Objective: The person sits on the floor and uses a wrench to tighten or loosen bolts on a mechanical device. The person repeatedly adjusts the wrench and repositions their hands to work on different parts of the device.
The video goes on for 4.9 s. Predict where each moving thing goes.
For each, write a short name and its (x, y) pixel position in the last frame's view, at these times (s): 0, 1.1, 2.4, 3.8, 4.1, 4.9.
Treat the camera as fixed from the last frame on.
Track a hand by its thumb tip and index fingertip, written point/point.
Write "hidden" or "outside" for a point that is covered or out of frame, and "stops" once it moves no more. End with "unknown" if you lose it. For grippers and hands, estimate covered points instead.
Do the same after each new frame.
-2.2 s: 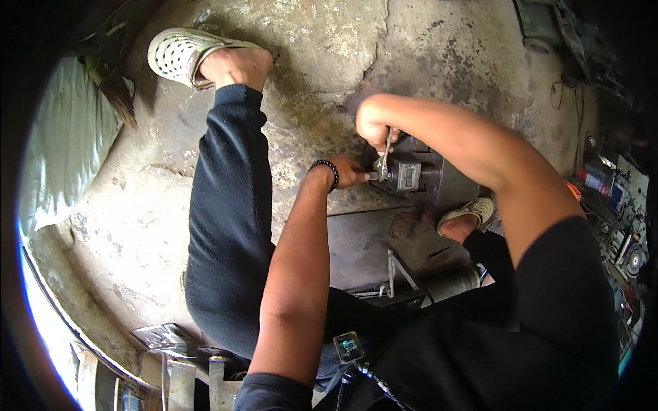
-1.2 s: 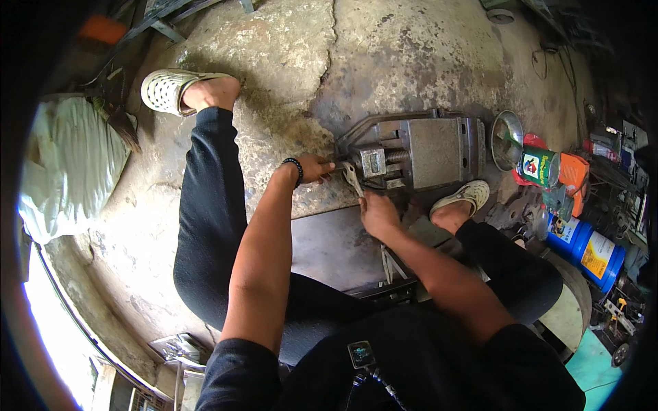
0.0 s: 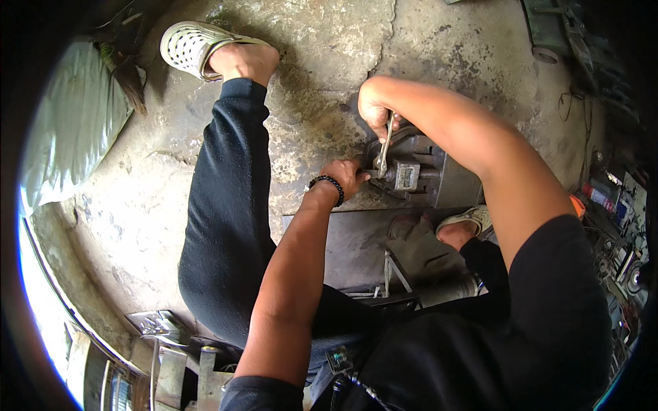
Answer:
silver adjustable wrench: (386, 146) (371, 187) (396, 191) (369, 233) stops
left hand: (366, 175)/(356, 169) (366, 180)/(354, 163) (371, 153)/(354, 128) (358, 154)/(339, 151) (359, 172)/(343, 176) (355, 177)/(349, 171)
right hand: (388, 144)/(393, 141) (370, 203)/(374, 206) (400, 197)/(403, 198) (370, 179)/(362, 163) (371, 181)/(366, 169) (371, 175)/(370, 171)

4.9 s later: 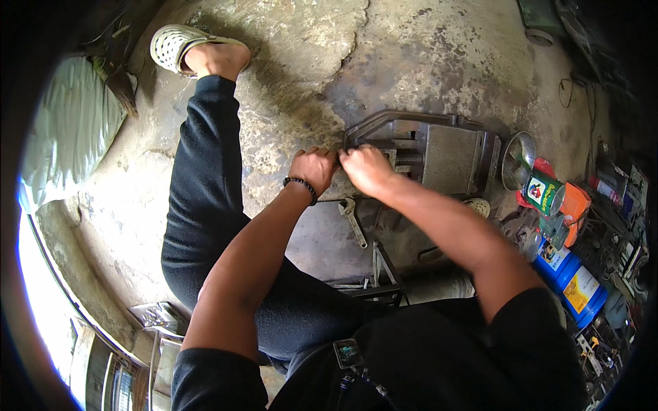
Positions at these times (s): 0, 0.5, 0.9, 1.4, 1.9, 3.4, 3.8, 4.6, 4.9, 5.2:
left hand: (334, 165)/(329, 160) (346, 160)/(341, 170) (345, 164)/(338, 170) (341, 167)/(332, 165) (345, 157)/(339, 169) (338, 166)/(333, 161) (342, 158)/(330, 170) (335, 170)/(325, 164) (340, 155)/(334, 169) (342, 156)/(340, 175)

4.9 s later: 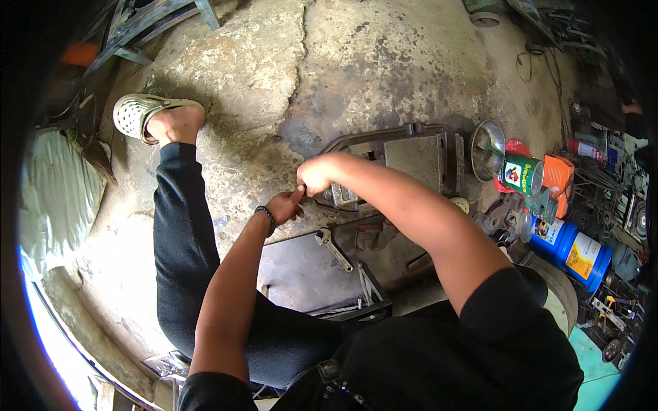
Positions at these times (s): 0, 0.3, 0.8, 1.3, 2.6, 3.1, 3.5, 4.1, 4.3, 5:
silver adjustable wrench: (334, 250) (334, 250) (334, 250) (334, 250) (332, 249) (370, 215) (325, 163) (329, 198) (328, 210) (358, 204)
steel vise screw with square end: (304, 192) (308, 194) (307, 198) (313, 194) (316, 193) stops
left hand: (305, 190)/(303, 203) (307, 191)/(309, 208) (307, 198)/(303, 207) (305, 198)/(301, 204) (310, 198)/(303, 205) stops
right hand: (312, 197)/(312, 192) (311, 201)/(310, 201) (314, 202)/(308, 195) (313, 223)/(313, 213) (327, 254)/(332, 242) (371, 222)/(363, 218) (327, 173)/(325, 166) (328, 210)/(333, 207) (331, 227)/(334, 224) (359, 212)/(365, 211)

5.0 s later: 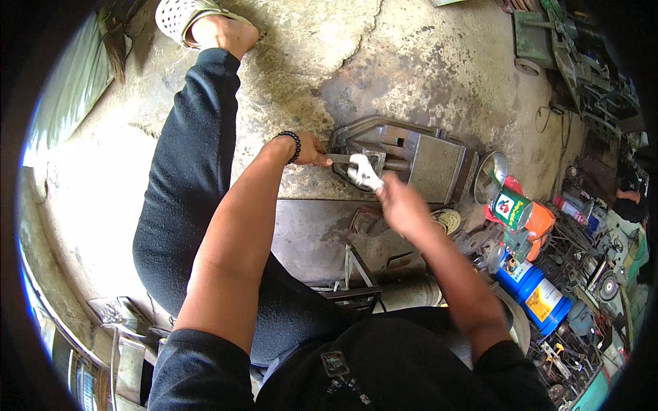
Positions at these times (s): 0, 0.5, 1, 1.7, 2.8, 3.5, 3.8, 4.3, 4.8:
silver adjustable wrench: (376, 183) (351, 137) (345, 181) (372, 192) (347, 182) (384, 158) (351, 133) (348, 141) (344, 181)
right hand: (378, 190)/(382, 192) (347, 144)/(358, 139) (348, 201)/(351, 197) (377, 201)/(380, 201) (349, 196)/(351, 198) (395, 160)/(396, 164) (353, 130)/(362, 128) (348, 144)/(355, 141) (347, 196)/(350, 196)

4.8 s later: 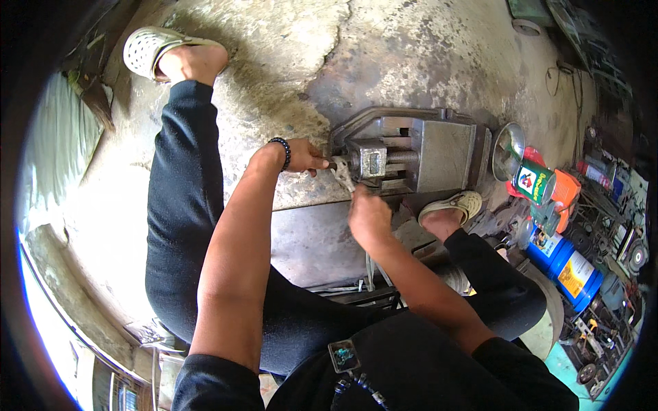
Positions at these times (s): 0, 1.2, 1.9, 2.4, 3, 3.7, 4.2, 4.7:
silver adjustable wrench: (350, 182) (356, 139) (345, 179) (356, 219) (348, 135) (341, 178) (359, 214) (353, 133)
right hand: (354, 198)/(358, 197) (352, 142)/(366, 135) (349, 197)/(350, 197) (361, 222)/(362, 220) (349, 130)/(356, 129) (343, 197)/(343, 197) (364, 221)/(367, 223) (358, 131)/(367, 130)

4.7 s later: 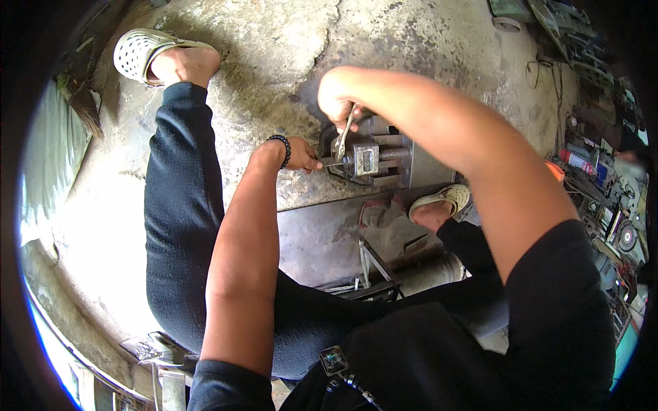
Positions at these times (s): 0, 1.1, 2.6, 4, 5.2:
silver adjustable wrench: (345, 133) (338, 189) (333, 184) (352, 164) (341, 131)
right hand: (350, 131)/(358, 129) (343, 205)/(343, 204) (330, 196)/(332, 198) (362, 171)/(367, 172) (341, 136)/(348, 124)

